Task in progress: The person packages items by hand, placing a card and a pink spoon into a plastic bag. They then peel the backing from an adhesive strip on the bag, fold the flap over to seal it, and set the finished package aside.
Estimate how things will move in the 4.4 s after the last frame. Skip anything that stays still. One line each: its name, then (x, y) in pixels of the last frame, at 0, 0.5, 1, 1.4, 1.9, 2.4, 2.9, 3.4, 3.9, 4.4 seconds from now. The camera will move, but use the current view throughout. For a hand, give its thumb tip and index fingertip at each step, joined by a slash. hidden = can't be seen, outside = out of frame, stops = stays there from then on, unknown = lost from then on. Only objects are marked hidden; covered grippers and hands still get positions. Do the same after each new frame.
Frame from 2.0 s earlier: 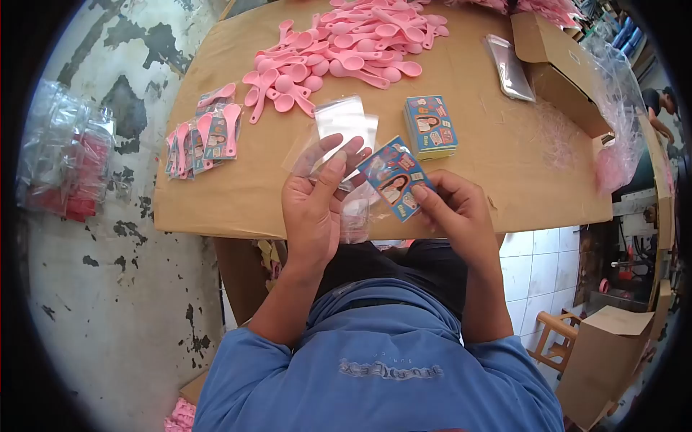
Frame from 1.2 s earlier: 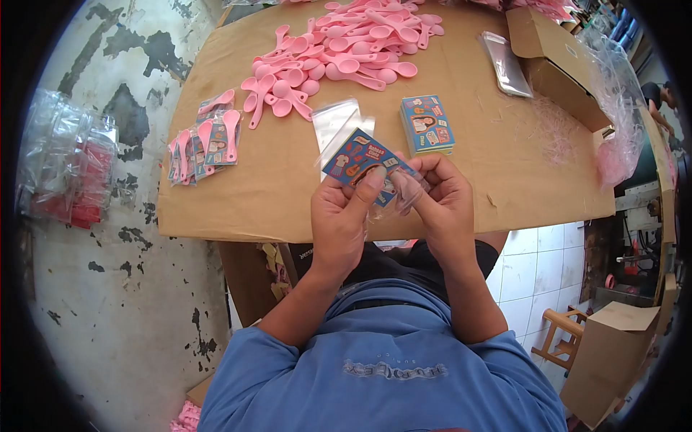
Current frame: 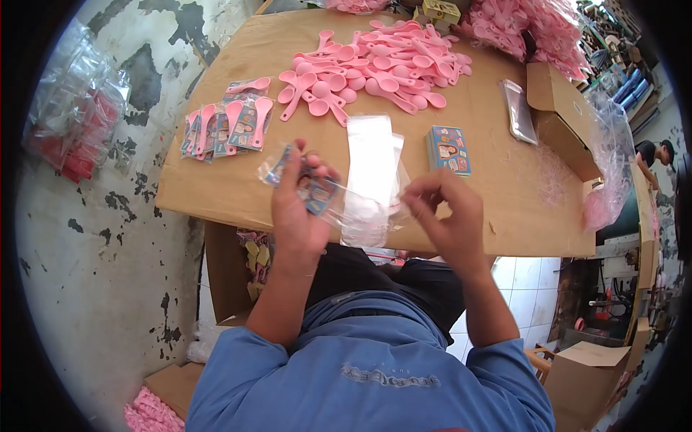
blue printed card: (304, 181) (267, 195) (241, 180) (321, 184) (346, 200) (350, 165) (389, 154) (382, 166) (396, 168) (396, 178)
clear plastic bag: (323, 191) (273, 198) (253, 183) (331, 195) (360, 211) (358, 179) (401, 165) (382, 156) (403, 154) (398, 170)
pink plastic spoon: hidden hidden (356, 177) (350, 199) (351, 202) (347, 159) (394, 147) (402, 151) (409, 156) (401, 151)
left hand: (289, 154)/(302, 143) (246, 171)/(262, 157) (211, 163)/(226, 142) (297, 155)/(321, 136) (328, 169)/(349, 156) (333, 127)/(356, 123) (365, 112)/(393, 113) (387, 134)/(380, 114) (410, 159)/(405, 114) (405, 151)/(394, 121)
right hand: (407, 197)/(413, 192) (335, 109)/(336, 100) (387, 195)/(382, 185) (400, 230)/(392, 212) (396, 237)/(400, 211) (417, 226)/(412, 219) (407, 171)/(396, 137) (412, 139)/(428, 105) (421, 125)/(422, 107) (463, 111)/(469, 93)

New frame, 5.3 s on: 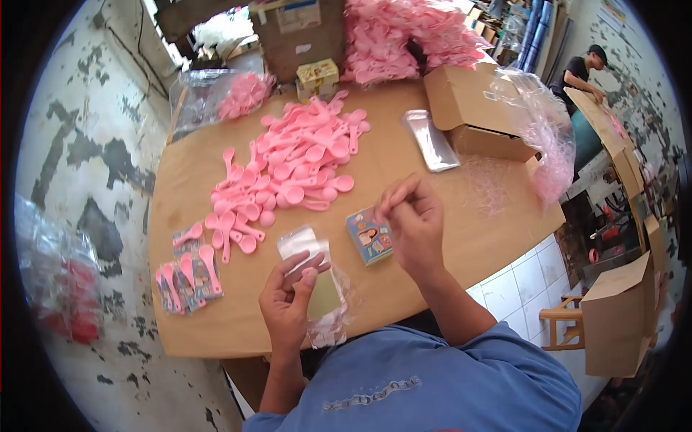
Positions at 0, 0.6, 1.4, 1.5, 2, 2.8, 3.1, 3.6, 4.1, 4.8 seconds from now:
blue printed card: (322, 295) (325, 282) (332, 287) (339, 284) (341, 292) (330, 288) (332, 284) (221, 264) (214, 280) (214, 280)
clear plastic bag: (322, 287) (325, 279) (331, 283) (337, 282) (343, 287) (329, 286) (331, 283) (221, 264) (214, 280) (214, 280)
pink plastic spoon: (318, 267) (311, 263) (324, 262) (327, 259) (330, 267) (317, 260) (318, 258) (254, 270) (211, 276) (211, 276)
left hand: (315, 274)/(307, 254) (310, 272)/(308, 255) (304, 276)/(305, 261) (300, 275)/(301, 260) (299, 292)/(299, 285) (286, 275)/(275, 256) (307, 287)/(293, 256) (215, 292)/(202, 274) (271, 306)/(280, 307) (298, 290)/(311, 290)
right hand: (391, 199)/(398, 202) (332, 265)/(329, 262) (333, 263)/(331, 255) (331, 263)/(326, 252) (336, 267)/(331, 269) (320, 267)/(320, 243) (319, 267)/(322, 242) (331, 284)/(331, 270) (331, 293)/(331, 288) (331, 299)/(322, 290)

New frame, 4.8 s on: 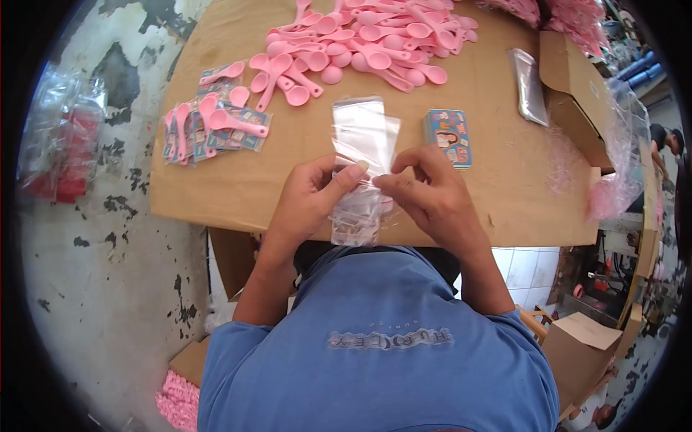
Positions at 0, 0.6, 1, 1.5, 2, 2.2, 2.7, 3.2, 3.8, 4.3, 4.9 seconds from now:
blue printed card: (450, 137) (466, 128) (422, 168) (381, 174) (379, 159) (383, 154) (366, 145) (361, 180) (318, 161) (276, 181) (268, 194)
clear plastic bag: (360, 160) (334, 154) (347, 155) (349, 164) (367, 166) (373, 158) (371, 156) (367, 187) (324, 166) (278, 181) (273, 197)
pile of pink spoons: (365, 43) (365, 43) (365, 43) (365, 43) (365, 43) (365, 43) (365, 43) (365, 43) (365, 43) (365, 43) (375, 20)
left hand: (355, 166)/(367, 173) (336, 151)/(338, 128) (345, 138)/(348, 115) (357, 147)/(361, 122) (366, 147)/(368, 122) (364, 141)/(365, 116) (388, 158)/(389, 127) (330, 142)/(321, 91) (314, 134)/(322, 108) (252, 155)/(265, 135) (255, 172)/(266, 154)
right hand: (392, 193)/(388, 178) (465, 140)/(470, 149) (442, 168)/(435, 164) (399, 175)/(395, 169) (411, 163)/(410, 158) (419, 159)/(418, 154) (407, 152)/(406, 145) (378, 179)/(378, 171) (371, 191)/(383, 168) (309, 94)/(306, 81) (342, 64)/(321, 61)

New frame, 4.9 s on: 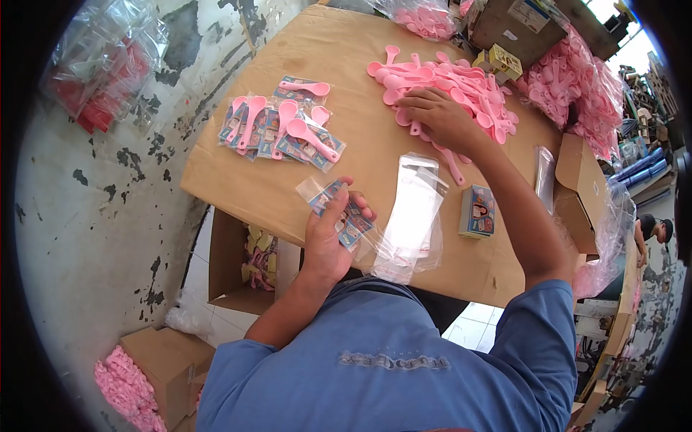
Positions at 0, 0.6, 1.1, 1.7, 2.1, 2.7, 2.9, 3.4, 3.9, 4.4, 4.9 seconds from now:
blue printed card: (343, 214) (341, 221) (346, 219) (341, 219) (344, 220) (345, 218) (353, 218) (354, 214) (354, 215) (349, 190) (434, 182)
clear plastic bag: (345, 218) (344, 226) (349, 223) (345, 224) (349, 225) (349, 223) (357, 223) (358, 220) (358, 220) (353, 196) (437, 194)
pink plastic spoon: hidden hidden hidden hidden hidden hidden hidden (453, 154) (471, 148) (479, 207) (442, 217)
pile of pink spoons: (446, 95) (454, 100) (456, 96) (458, 93) (464, 94) (474, 103) (477, 102) (474, 112) stops
left hand: (339, 191)/(349, 179) (340, 198)/(348, 186) (346, 196)/(353, 183) (339, 195)/(348, 184) (344, 198)/(352, 185) (344, 196)/(351, 184) (354, 196)/(359, 183) (351, 190)/(358, 177) (352, 191)/(358, 178) (339, 166)/(349, 154) (434, 155)/(442, 141)
right hand: (419, 125)/(404, 116) (461, 141)/(445, 121) (460, 150)/(446, 131) (478, 132)/(473, 123) (402, 86)/(409, 63) (416, 115)/(412, 102) (448, 116)/(440, 103) (464, 162)/(463, 151) (479, 154)/(482, 147) (489, 231)/(485, 213) (462, 250)/(457, 233)

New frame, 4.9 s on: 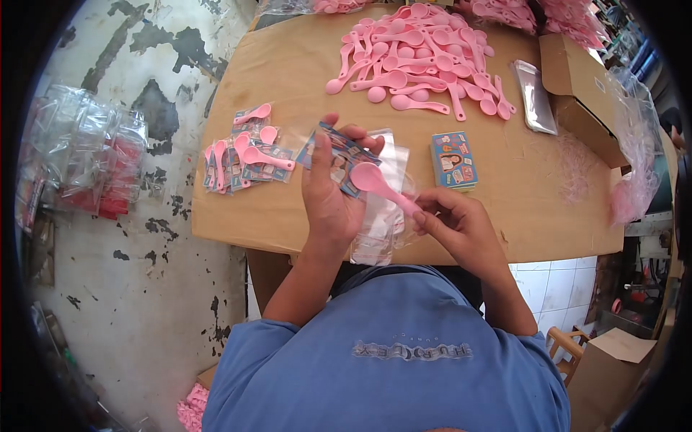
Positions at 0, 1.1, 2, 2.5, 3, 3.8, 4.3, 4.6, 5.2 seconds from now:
blue printed card: (338, 160) (380, 184) (397, 210) (409, 216) (394, 205) (401, 200) (410, 213) (404, 204) (289, 141)
clear plastic bag: (348, 171) (387, 196) (400, 195) (412, 205) (395, 199) (403, 184) (410, 213) (404, 204) (289, 141)
pink plastic spoon: (382, 188) (381, 169) (389, 241) (390, 238) (391, 236) (409, 241) (421, 245) (378, 208) (288, 135)
left hand: (317, 137)/(335, 116) (374, 149)/(402, 134) (398, 197)/(388, 148) (405, 213)/(400, 159) (391, 193)/(395, 166) (376, 181)/(381, 165) (382, 192)/(384, 189) (385, 196)/(381, 176) (261, 163)/(255, 140)
right hand: (418, 216)/(409, 199) (410, 189)/(384, 176) (416, 160)/(418, 139) (427, 156)/(430, 145) (565, 154)/(568, 141) (413, 174)/(410, 170) (437, 180)/(428, 182) (417, 188)/(422, 166) (402, 208)/(404, 182)

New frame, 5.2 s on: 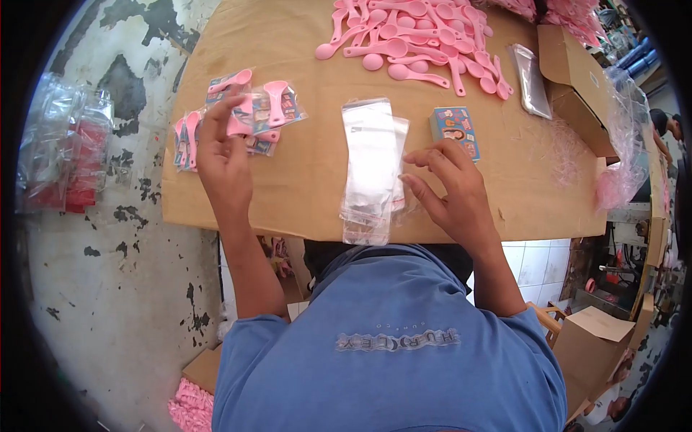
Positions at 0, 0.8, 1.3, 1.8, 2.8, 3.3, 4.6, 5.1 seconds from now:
blue printed card: (456, 131) (456, 131) (456, 131) (456, 134) (399, 157) (391, 151) (362, 164) (304, 164)
clear plastic bag: (370, 162) (373, 162) (338, 138) (332, 146) (327, 148) (380, 160) (369, 170) (315, 168)
left hand: (247, 132)/(241, 105) (368, 169)/(370, 184) (345, 160)/(356, 160) (337, 147)/(339, 141) (356, 155)/(356, 143) (388, 162)/(385, 147) (352, 141)/(361, 111) (273, 139)/(281, 103)
right hand: (410, 184)/(414, 156) (391, 187)/(394, 179) (383, 219)/(377, 200) (465, 139)/(481, 143) (423, 159)/(416, 157) (426, 162)/(426, 157) (387, 177)/(407, 162) (465, 84)/(472, 82)

